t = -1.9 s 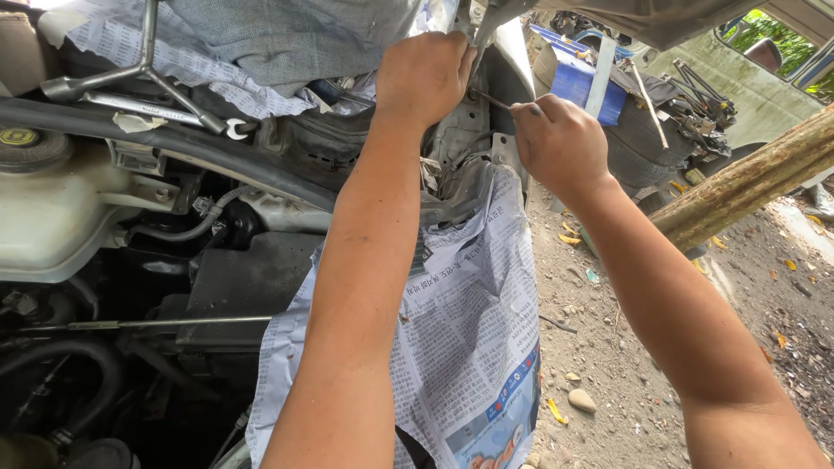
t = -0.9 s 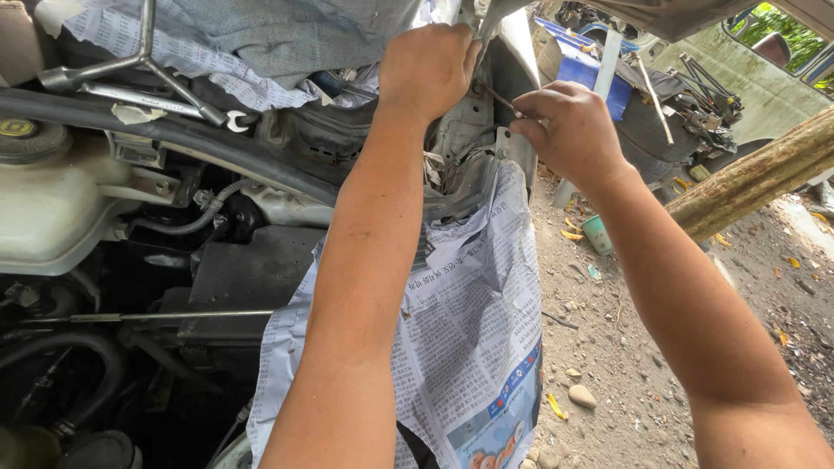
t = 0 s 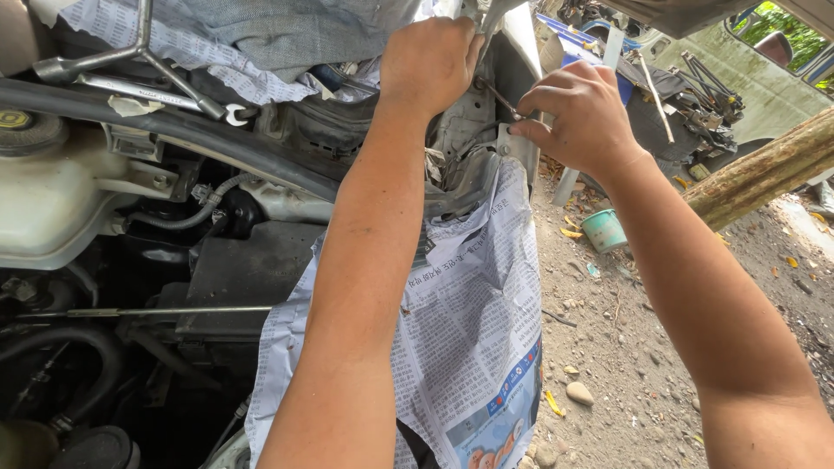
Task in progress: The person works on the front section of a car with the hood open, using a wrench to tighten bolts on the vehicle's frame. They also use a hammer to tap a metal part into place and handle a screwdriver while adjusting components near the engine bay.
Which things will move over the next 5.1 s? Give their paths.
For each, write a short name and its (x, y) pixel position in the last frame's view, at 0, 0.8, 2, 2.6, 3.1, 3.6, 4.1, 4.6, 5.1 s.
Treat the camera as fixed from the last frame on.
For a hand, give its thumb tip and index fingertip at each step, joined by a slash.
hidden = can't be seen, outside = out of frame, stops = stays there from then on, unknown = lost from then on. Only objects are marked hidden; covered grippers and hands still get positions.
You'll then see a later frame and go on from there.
metal box-end wrench: (507, 106) (471, 101) (514, 96) (519, 87) (515, 95) (514, 98) (503, 112) (467, 92) hidden
left hand: (480, 36)/(460, 43) (471, 10)/(457, 11) (467, 24)/(451, 24) (467, 23)/(454, 25) (469, 22)/(452, 26) (469, 23)/(453, 25) (469, 22)/(453, 23) (461, 10)/(453, 6) (456, 12)/(445, 18)
right hand: (513, 134)/(523, 114) (460, 109)/(483, 99) (526, 75)/(530, 78) (539, 98)/(542, 93) (533, 108)/(532, 101) (526, 111)/(531, 106) (512, 138)/(520, 121) (465, 107)/(480, 93) (425, 114)/(438, 102)

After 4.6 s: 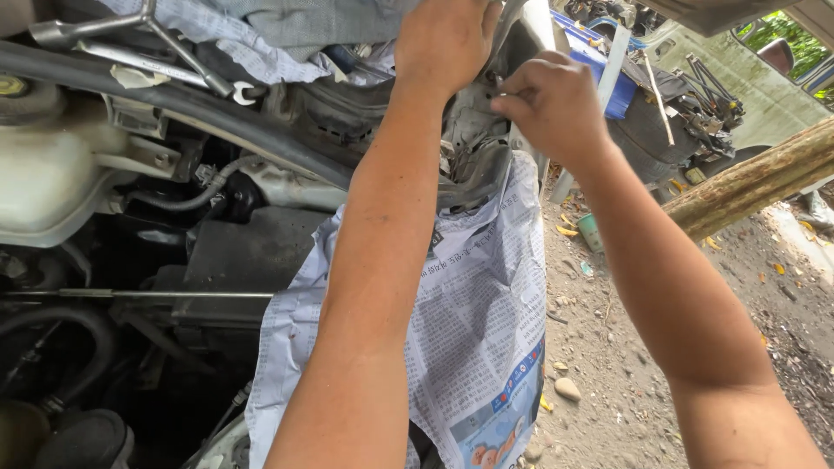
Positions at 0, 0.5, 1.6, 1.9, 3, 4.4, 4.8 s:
metal box-end wrench: (496, 89) hidden (545, 80) (546, 81) (533, 90) (452, 125) (549, 81)
left hand: (496, 3)/outside (491, 5)/(478, 10) (498, 12)/(481, 19) (500, 12)/(483, 19) (499, 10)/(484, 13) outside/(473, 6) (513, 96)/(530, 80)
right hand: (494, 104)/(510, 90) (451, 108)/(466, 97) (566, 88)/(574, 89) (567, 89)/(575, 88) (545, 101)/(551, 99) (445, 108)/(465, 96) (551, 83)/(570, 87)

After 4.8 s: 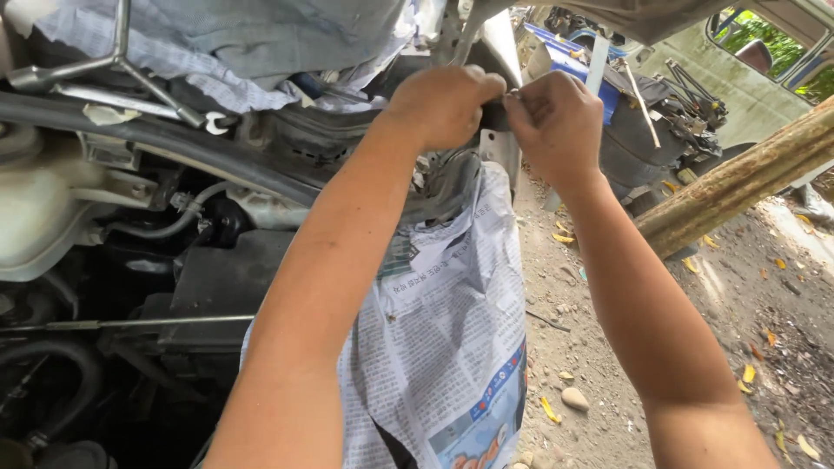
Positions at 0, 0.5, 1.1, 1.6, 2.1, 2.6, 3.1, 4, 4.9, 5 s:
metal box-end wrench: (508, 95) (511, 74) (509, 96) (511, 83) (512, 91) (512, 90) (517, 108) (508, 110) (515, 103) (516, 103)
left hand: (477, 111)/(492, 95) (503, 84)/(496, 67) (507, 106)/(490, 97) (509, 91)/(495, 80) (510, 101)/(495, 86) (506, 100)/(490, 86) (507, 114)/(496, 101) (490, 99)/(481, 103) unknown
right hand: (510, 97)/(528, 99) (426, 227)/(444, 178) (429, 231)/(440, 181) (415, 249)/(442, 161) (422, 239)/(441, 165) (424, 239)/(440, 168) (520, 129)/(534, 101) (521, 118)/(525, 116) (469, 111)/(481, 114) (474, 109)/(486, 114)

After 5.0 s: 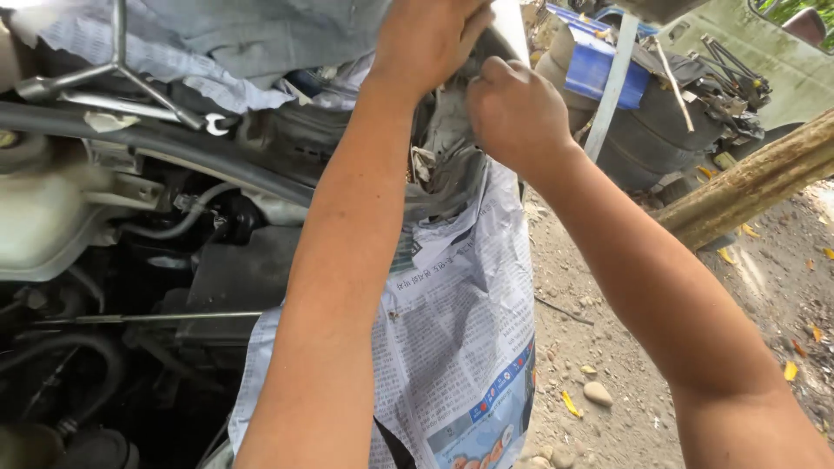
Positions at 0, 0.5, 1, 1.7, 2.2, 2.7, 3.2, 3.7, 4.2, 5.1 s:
metal box-end wrench: (524, 84) (527, 79) (529, 92) (484, 107) (499, 106) (515, 105) (532, 104) (519, 102) (516, 97) (529, 94)
left hand: (491, 25)/(482, 12) (514, 97)/(516, 86) (504, 72)/(498, 66) (503, 40)/(489, 35) (499, 7)/outside unknown
right hand: (481, 92)/(494, 97) (543, 82)/(539, 65) (546, 105)/(552, 99) (478, 119)/(495, 110) (442, 106)/(457, 96) (493, 98)/(503, 94) (560, 107)/(547, 87) (543, 100)/(546, 93) (535, 110)/(538, 98) (546, 107)/(551, 99)

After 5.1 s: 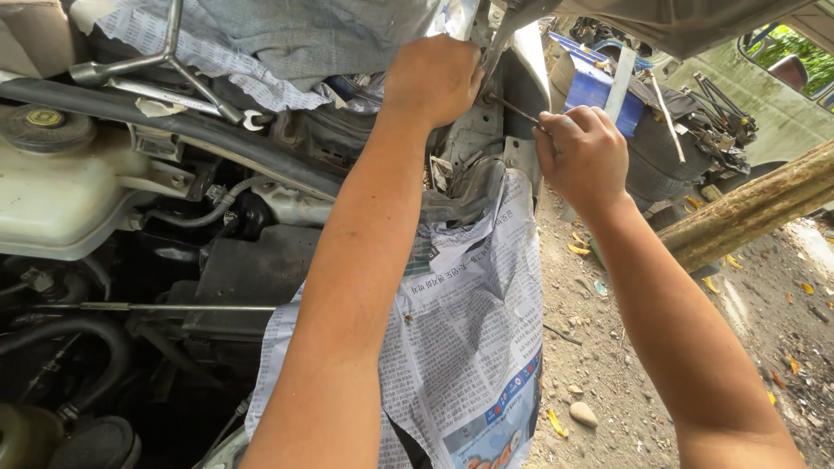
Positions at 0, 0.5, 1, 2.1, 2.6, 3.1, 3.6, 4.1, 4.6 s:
metal box-end wrench: (524, 115) (509, 120) (471, 122) (529, 93) (517, 108) (496, 121) (483, 103) (530, 105) (533, 109)
left hand: (477, 71)/(462, 68) (476, 69)/(462, 65) (474, 54)/(461, 49) (484, 71)/(469, 68) (481, 68)/(465, 65) (482, 68)/(465, 63) (482, 43)/(473, 38) (492, 45)/(478, 47) (494, 45)/(479, 48)
right hand: (539, 128)/(544, 121) (515, 139)/(520, 128) (463, 131)/(479, 125) (550, 103)/(552, 97) (535, 120)/(541, 119) (496, 140)/(499, 127) (484, 115)/(491, 103) (547, 115)/(555, 112) (550, 122)/(556, 119)

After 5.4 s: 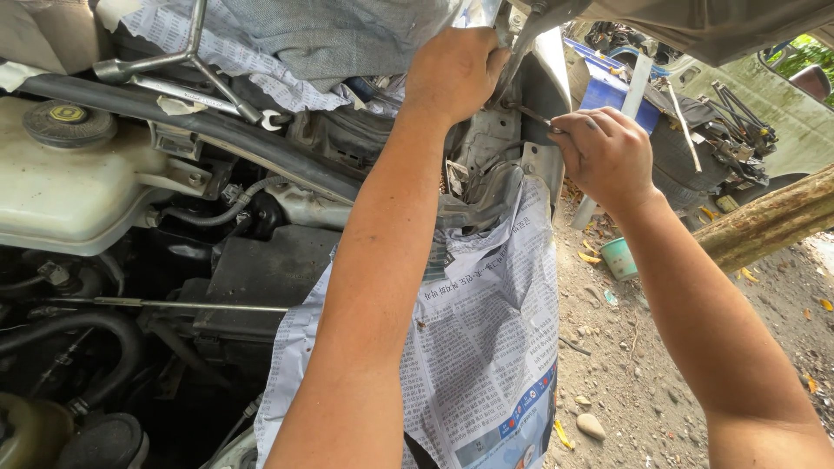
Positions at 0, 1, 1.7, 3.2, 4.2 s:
metal box-end wrench: (538, 120) (476, 115) (506, 95) hidden (484, 111)
left hand: (505, 51)/(489, 53) (497, 33)/(487, 39) (514, 107)/(505, 89) (530, 109)/(521, 112) (458, 116)/(464, 112)
right hand: (553, 131)/(559, 125) (473, 125)/(490, 118) (460, 230)/(479, 187) (460, 226)/(475, 189) (466, 226)/(477, 197)

